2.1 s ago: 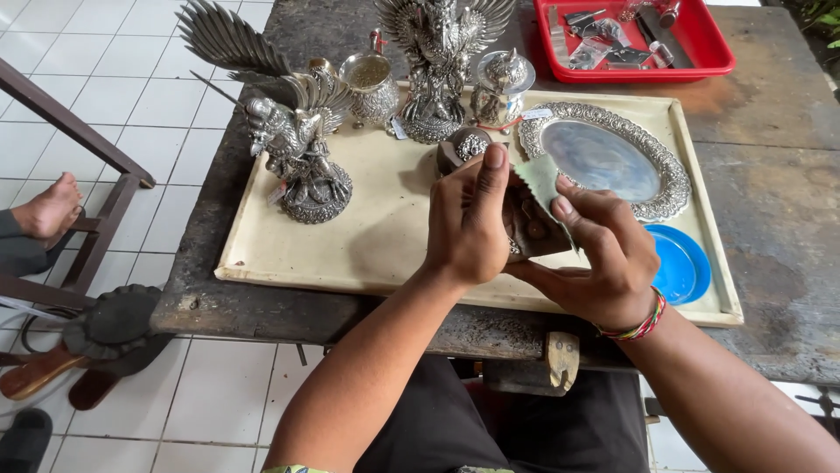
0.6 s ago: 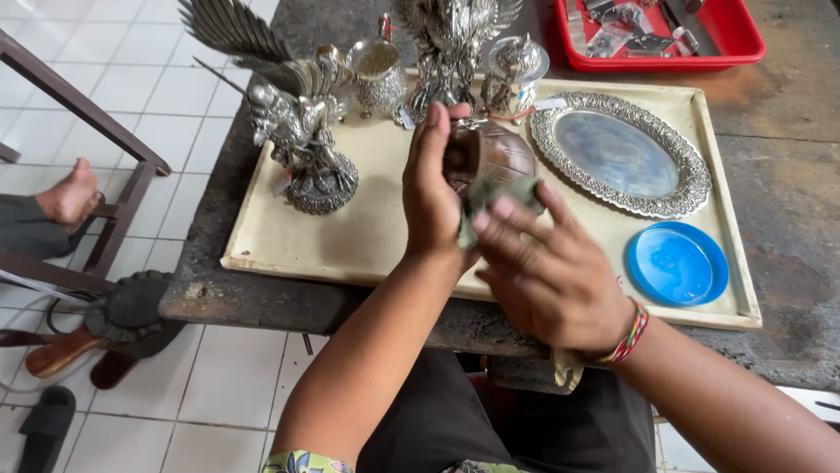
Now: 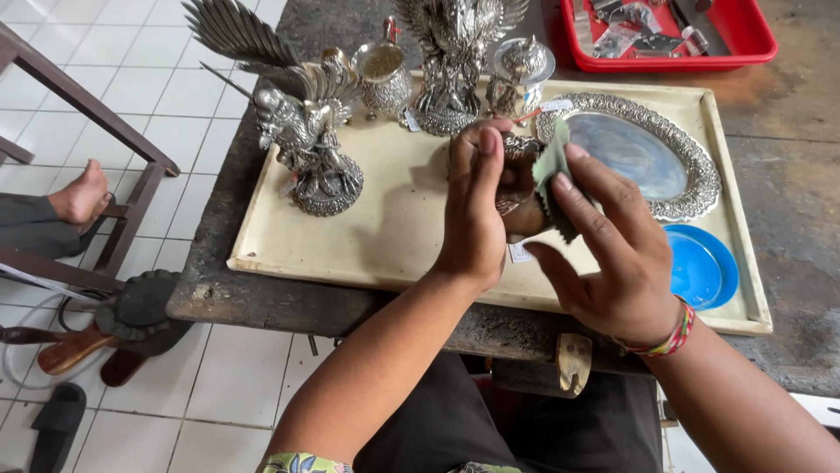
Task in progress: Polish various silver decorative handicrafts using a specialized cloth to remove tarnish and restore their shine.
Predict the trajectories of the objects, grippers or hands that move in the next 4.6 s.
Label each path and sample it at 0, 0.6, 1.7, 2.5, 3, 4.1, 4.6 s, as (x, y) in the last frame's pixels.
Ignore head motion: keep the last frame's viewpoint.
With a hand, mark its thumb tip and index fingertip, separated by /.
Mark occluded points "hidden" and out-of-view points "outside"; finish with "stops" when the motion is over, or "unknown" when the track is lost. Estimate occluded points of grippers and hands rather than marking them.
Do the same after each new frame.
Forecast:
carved wooden figurine with silver trim: (522, 194) (585, 231) (552, 195) (551, 214) (545, 198) (537, 209) (536, 201)
green polishing cloth: (553, 173) (598, 206) (595, 218) (587, 212) (546, 137) (588, 206) (644, 172)
left hand: (488, 139)/(510, 135) (604, 201)/(600, 226) (519, 170)/(536, 169) (534, 170)/(552, 163) (547, 191)/(532, 152) (527, 204)/(542, 131) (544, 180)/(559, 112)
right hand: (530, 245)/(556, 184) (591, 251)/(603, 200) (552, 248)/(603, 222) (544, 285)/(589, 182) (536, 284)/(570, 148) (566, 263)/(591, 201) (674, 179)/(686, 157)

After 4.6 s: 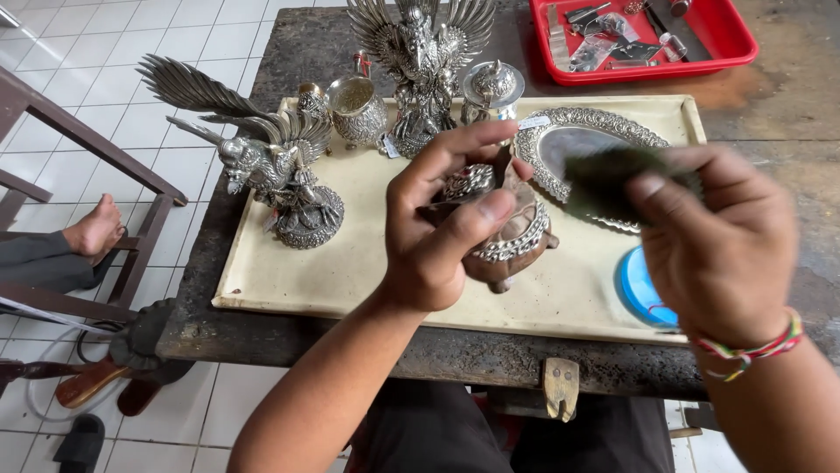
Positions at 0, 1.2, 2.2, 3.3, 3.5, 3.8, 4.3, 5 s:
carved wooden figurine with silver trim: (495, 221) (479, 204) (463, 184) (462, 185) (471, 199) (471, 176) (472, 184) (484, 216)
green polishing cloth: (617, 181) (506, 182) (487, 198) (475, 182) (484, 176) (493, 185) (501, 186) (491, 213)
left hand: (499, 201)/(512, 134) (490, 180)/(473, 137) (452, 161)/(461, 132) (443, 157)/(457, 131) (441, 164)/(453, 135) (446, 165)/(459, 136) (453, 170)/(467, 142) (455, 175)/(476, 143)
right hand: (646, 188)/(656, 165) (500, 255)/(520, 185) (497, 255)/(486, 241) (494, 258)/(473, 230) (477, 255)/(497, 173) (498, 259)/(465, 238) (497, 264)/(483, 236) (483, 266)/(496, 192)

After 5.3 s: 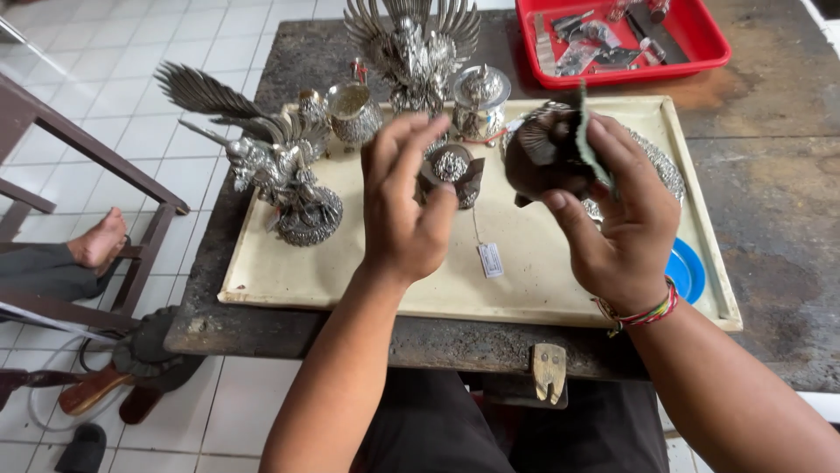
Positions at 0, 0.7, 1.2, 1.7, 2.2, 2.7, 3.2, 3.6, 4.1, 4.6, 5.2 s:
carved wooden figurine with silver trim: (547, 155) (537, 159) (525, 170) (479, 190) (461, 187) (464, 187) (455, 177) (476, 187) (466, 179) (457, 174) (498, 202)
green polishing cloth: (588, 142) (575, 148) (562, 161) (502, 223) (495, 189) (505, 190) (496, 165) (518, 162) (506, 182) (500, 190) (537, 179)
carved wooden figurine with silver trim: (450, 172) (388, 186) (377, 174) stops
left hand: (445, 180)/(441, 121) (402, 213)/(398, 159) (474, 228)/(435, 164) (486, 182)/(488, 202) (471, 174)/(460, 195) (483, 174)/(459, 190) (494, 181)/(448, 168) (514, 189)/(461, 190) (499, 172)/(456, 181) (491, 176)/(449, 180) (463, 188)/(481, 178)
right hand: (552, 196)/(594, 132) (539, 197)/(574, 133) (528, 208)/(558, 143) (517, 248)/(505, 213) (494, 234)/(496, 183) (492, 239)/(507, 169) (490, 263)/(500, 163) (494, 247)/(496, 193) (483, 259)/(508, 172) (478, 264)/(496, 173) (571, 185)/(541, 158)

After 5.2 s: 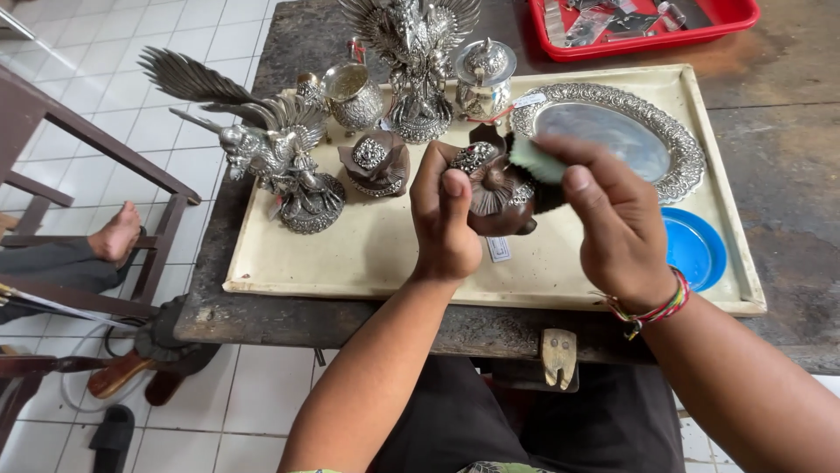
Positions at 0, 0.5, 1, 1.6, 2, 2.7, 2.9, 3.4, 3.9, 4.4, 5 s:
carved wooden figurine with silver trim: (496, 191) (485, 195) (488, 183) (493, 196) (486, 206) (505, 205) (508, 206) (524, 237) (527, 236) (535, 240) (532, 232)
green polishing cloth: (538, 164) (561, 193) (513, 239) (498, 251) (508, 258) (507, 274) (517, 260) (547, 275) (546, 276) (540, 280) (542, 288)
left hand: (457, 177)/(478, 165) (428, 161)/(473, 170) (435, 149)/(489, 137) (425, 161)/(488, 155) (408, 163)/(477, 161) (442, 190)/(498, 165) (457, 182)/(508, 165) (493, 190)/(536, 190) (500, 183)/(536, 203) (509, 191)/(541, 206) (503, 176)/(546, 201)
right hand: (574, 171)/(543, 141) (602, 158)/(568, 139) (534, 227)/(543, 160) (515, 240)/(522, 157) (527, 248)/(541, 155) (531, 232)/(562, 157) (539, 222)/(555, 139) (565, 255)/(569, 128) (562, 254)/(568, 133) (549, 270)/(550, 145) (542, 262)/(548, 143)

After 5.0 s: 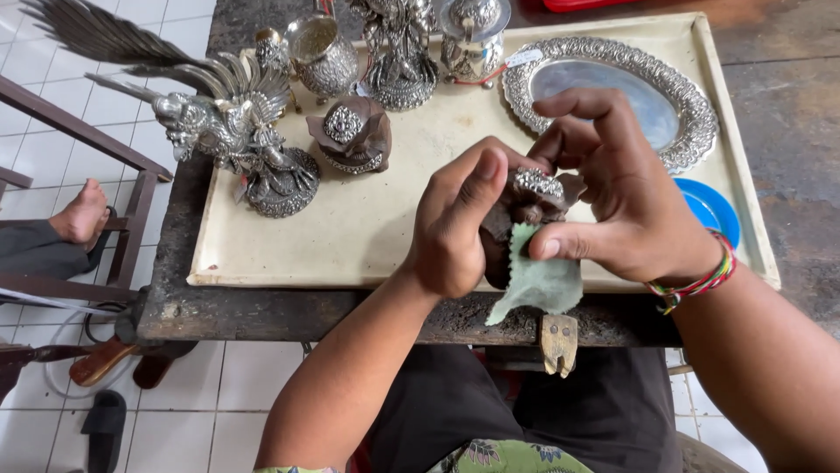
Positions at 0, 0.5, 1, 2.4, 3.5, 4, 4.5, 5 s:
carved wooden figurine with silver trim: (528, 217) (533, 221) (522, 212) (559, 185) (585, 189) (592, 190) (629, 154) (606, 179)
green polishing cloth: (538, 279) (546, 273) (543, 266) (546, 215) (548, 197) (538, 203) (598, 196) (573, 194)
left hand: (495, 155)/(543, 180) (504, 157)/(549, 183) (486, 141)/(541, 174) (525, 169)/(526, 164) (540, 182)/(546, 158) (554, 187)/(552, 150) (595, 182)/(547, 165) (597, 186)/(535, 179)
right hand: (538, 250)/(546, 112) (548, 256)/(545, 97) (542, 237)/(537, 115) (582, 165)/(543, 140) (635, 118)/(563, 81) (650, 146)/(603, 53) (729, 109)/(602, 24) (679, 137)/(590, 72)

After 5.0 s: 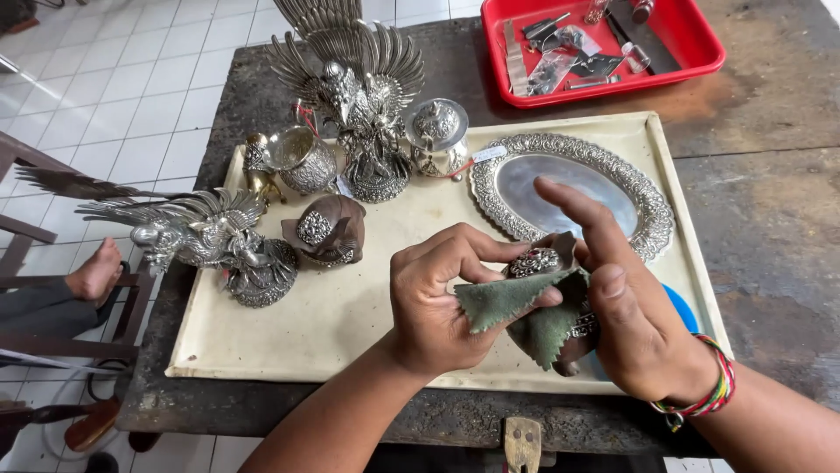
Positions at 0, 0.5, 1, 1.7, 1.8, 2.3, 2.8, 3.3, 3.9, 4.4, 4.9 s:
carved wooden figurine with silver trim: (558, 296) (560, 295) (576, 284) (555, 292) (555, 289) (563, 291) (567, 271) (586, 268) (560, 290) (564, 271) (567, 276)
green polishing cloth: (528, 309) (513, 287) (529, 283) (510, 294) (508, 302) (535, 286) (541, 289) (531, 295) (525, 288) (495, 303) (497, 293)
left hand: (549, 303)/(493, 291) (534, 272)/(507, 259) (544, 272)/(515, 269) (533, 280)/(488, 298) (519, 287)/(496, 294) (521, 264)/(504, 267) (541, 280)/(539, 228) (555, 304)/(542, 219) (533, 272)/(512, 266) (485, 310)/(516, 245) (505, 288)/(500, 273)
right hand: (610, 275)/(545, 185) (588, 250)/(539, 159) (609, 251)/(548, 136) (529, 304)/(514, 170) (531, 302)/(514, 169) (535, 366)/(518, 174) (563, 356)/(549, 151) (572, 346)/(564, 142) (547, 359)/(529, 163) (555, 337)/(543, 150) (561, 347)/(541, 154)

